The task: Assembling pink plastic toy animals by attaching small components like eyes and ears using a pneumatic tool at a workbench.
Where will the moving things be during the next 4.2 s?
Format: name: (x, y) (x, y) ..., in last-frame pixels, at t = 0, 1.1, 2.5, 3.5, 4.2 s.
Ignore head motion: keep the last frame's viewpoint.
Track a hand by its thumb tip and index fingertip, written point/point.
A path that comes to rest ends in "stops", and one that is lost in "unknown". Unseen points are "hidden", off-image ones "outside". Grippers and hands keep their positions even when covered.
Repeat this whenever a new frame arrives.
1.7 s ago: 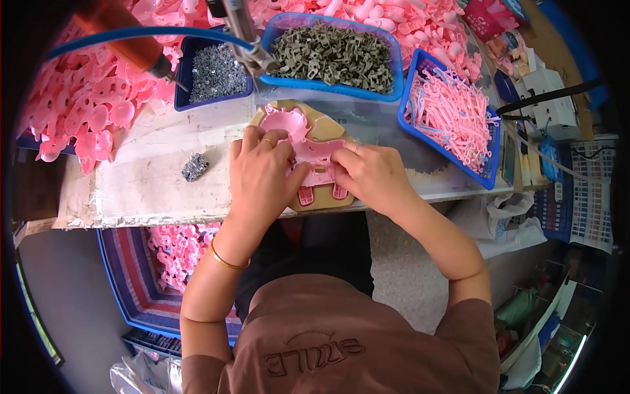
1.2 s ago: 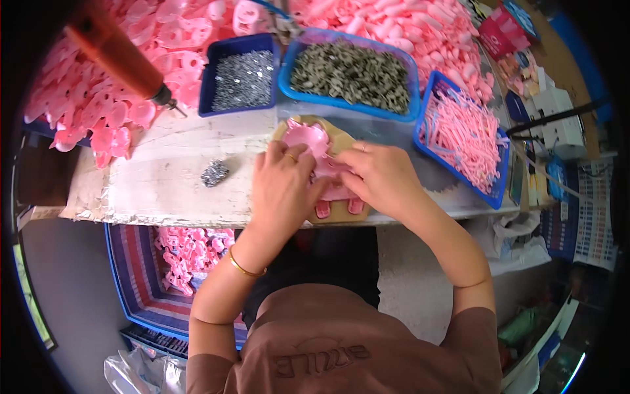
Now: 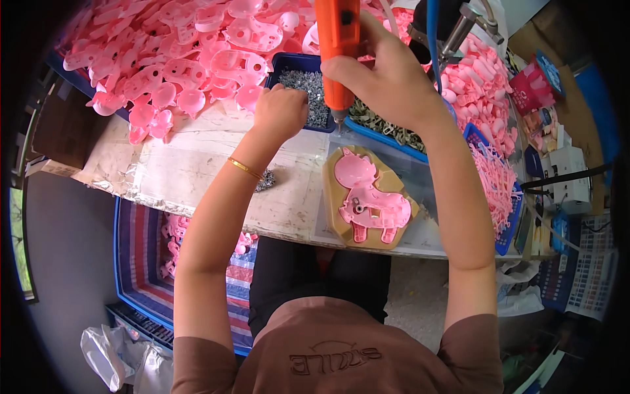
orange electric screwdriver: (339, 44) (403, 90) (454, 147) (393, 90) (179, 4)
black pneumatic driver with blue hose: (445, 25) (445, 25) (445, 25) hidden (382, 13)
left hand: (303, 109)/(300, 108) (363, 186)/(353, 183) (376, 238)/(378, 208) (371, 240)/(377, 209) (376, 257)/(385, 239)
right hand: (319, 60)/(319, 29) (353, 124)/(351, 105) (412, 165)/(411, 146) (365, 161)/(373, 106) unknown

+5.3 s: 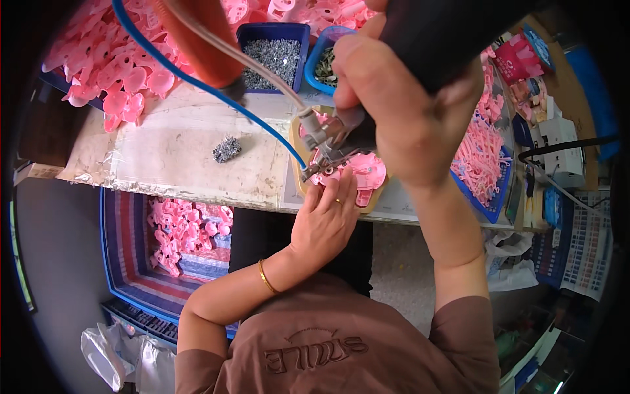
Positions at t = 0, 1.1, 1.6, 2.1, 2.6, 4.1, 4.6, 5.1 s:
black pneumatic driver with blue hose: (404, 79) outside stops
pink toy animal body shell: (349, 167) (143, 239) hidden hidden hidden hidden hidden hidden
pink toy leg piece: hidden hidden (436, 85) (357, 161) (345, 172) (350, 177) (326, 176) (329, 184)
pink toy leg piece: hidden hidden hidden hidden (431, 61) (402, 130) stops
pink toy leg piece: hidden hidden hidden hidden hidden (454, 61) (376, 176) (365, 185)
left hand: (351, 212)/(351, 181) (143, 253)/(133, 225) (325, 218)/(345, 187) (342, 196)/(363, 178) (337, 205)/(350, 190) (349, 208)/(363, 189) (327, 207)/(341, 186) (316, 209)/(323, 195)
right hand: (339, 48)/(370, 0) (425, 61)/(421, 49) (436, 64)/(435, 78) (439, 65)/(437, 56) (436, 61)/(443, 63) (469, 67)/(464, 69) (387, 190)/(381, 174) (365, 206)/(367, 179)

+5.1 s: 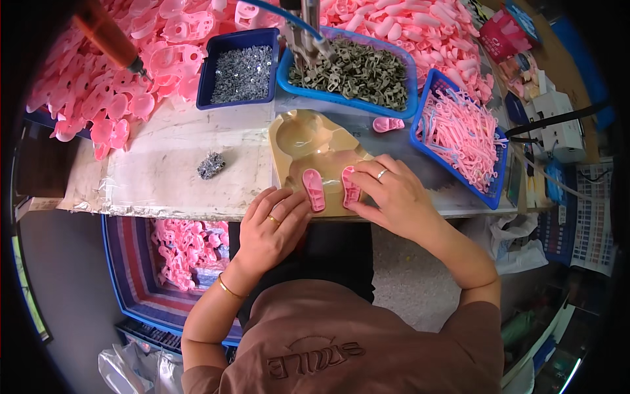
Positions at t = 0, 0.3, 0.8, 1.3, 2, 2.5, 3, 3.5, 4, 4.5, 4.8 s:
pink toy animal body shell: hidden hidden hidden (130, 117) (295, 159) (318, 163) (322, 164) (320, 164) (323, 165) (317, 161) (317, 161)
pink toy leg piece: (350, 186) (348, 187) (349, 190) (351, 196) stops
small gray plastic lever: hidden hidden hidden hidden hidden hidden hidden hidden hidden (364, 145) (352, 182)
left hand: (304, 216)/(309, 202) (309, 210)/(311, 189) (168, 125)/(157, 115) (131, 129)/(129, 127) (237, 181)/(240, 155) (316, 205)/(294, 142) (322, 198)/(316, 147) (324, 200)/(316, 148) (323, 197)/(322, 154) (342, 156)/(349, 143) (346, 169)/(352, 172)
right hand: (355, 207)/(353, 179) (351, 207)/(348, 178) (343, 191)/(338, 171) (335, 204)/(331, 192) (325, 183)/(308, 138) (342, 200)/(337, 179) (357, 189)/(356, 155) (354, 190)/(354, 155) (367, 83)/(368, 79) (374, 142)/(367, 136) (392, 159)/(384, 147)

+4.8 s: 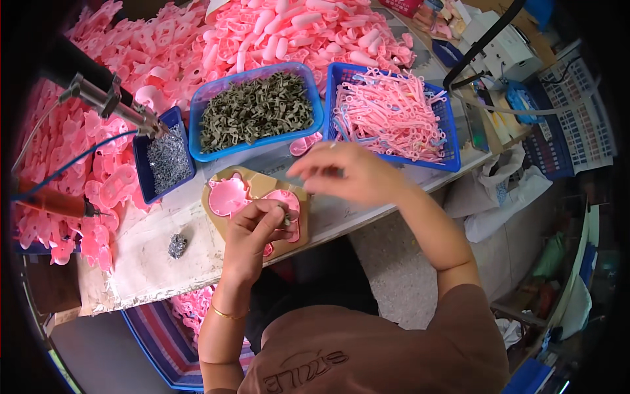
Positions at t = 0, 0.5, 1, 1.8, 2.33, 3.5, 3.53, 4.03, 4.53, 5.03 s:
small gray plastic lever: (287, 217) (285, 217) (282, 210) (281, 218) (262, 215) (254, 223) (254, 224) hidden hidden hidden
thin pink linkage rod: hidden hidden (299, 201) (304, 206) (276, 209) hidden hidden (272, 207) stops
left hand: (275, 209)/(286, 206) (273, 213)/(277, 208) (271, 200)/(277, 199) (268, 210)/(273, 208) (226, 204)/(234, 197) (247, 238)/(247, 217) (248, 238)/(247, 217) (262, 221)/(249, 222) stops
right hand: (312, 180)/(301, 172) (402, 102)/(410, 100) (304, 205)/(306, 198) (300, 209)/(306, 203) (271, 219)/(270, 208) (266, 220)/(265, 213) (266, 219)/(265, 213) (294, 199)/(286, 191) (289, 210)/(290, 200) (291, 207)/(294, 200)

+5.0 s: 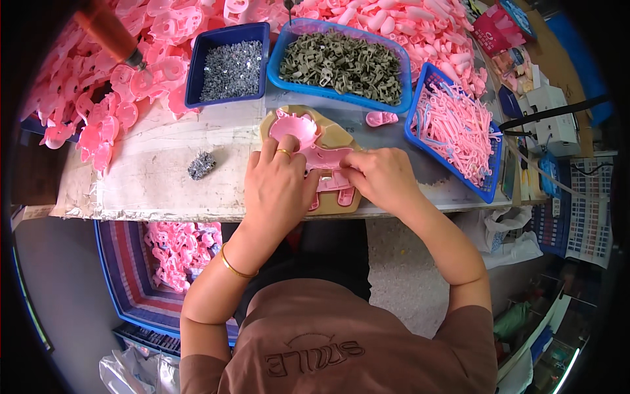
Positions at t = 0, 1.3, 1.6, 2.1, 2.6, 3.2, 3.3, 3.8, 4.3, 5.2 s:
orange electric screwdriver: (106, 30) outside outside (304, 12) (323, 62) (375, 61) (398, 68) (399, 79) (396, 86) (111, 60)
black pneumatic driver with blue hose: (289, 5) (289, 5) (289, 5) (289, 5) (289, 5) (289, 5) (289, 5) hidden hidden outside
left hand: (314, 173)/(299, 169) (253, 84)/(246, 81) (271, 102)/(267, 97) (299, 142)/(294, 134) (308, 201)/(298, 171) (324, 205)/(315, 171) (328, 199)/(317, 170) (332, 194)/(327, 172) (331, 189)/(327, 168) (348, 222)/(352, 190)
right hand: (344, 172)/(349, 167) (223, 23)/outside (235, 35)/(231, 16) (238, 75)/(239, 55) (271, 131)/(265, 107) (317, 119)/(312, 91) (340, 119)/(333, 87) (348, 121)/(343, 98) (344, 123)/(349, 104) unknown

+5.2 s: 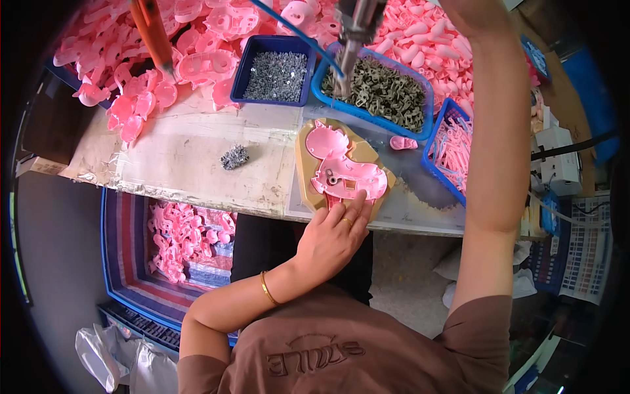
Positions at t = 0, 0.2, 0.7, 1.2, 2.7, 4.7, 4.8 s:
black pneumatic driver with blue hose: (361, 15) (401, 63) (382, 93) (403, 61) outside stops
pink toy leg piece: (403, 143) (403, 143) (403, 143) (403, 143) (403, 143) (328, 188) (327, 188)
pink toy leg piece: hidden hidden hidden hidden hidden (385, 63) (380, 86)
left hand: (360, 232)/(368, 202) (359, 222)/(360, 191) (364, 216)/(354, 184) (360, 216)/(353, 186) (314, 233)/(322, 216) (322, 226)/(331, 202) (321, 226)/(330, 202)
right hand: outside outside (350, 43)/outside outside (347, 171)/(353, 166) (392, 50)/(393, 44) (385, 72)/(384, 66)

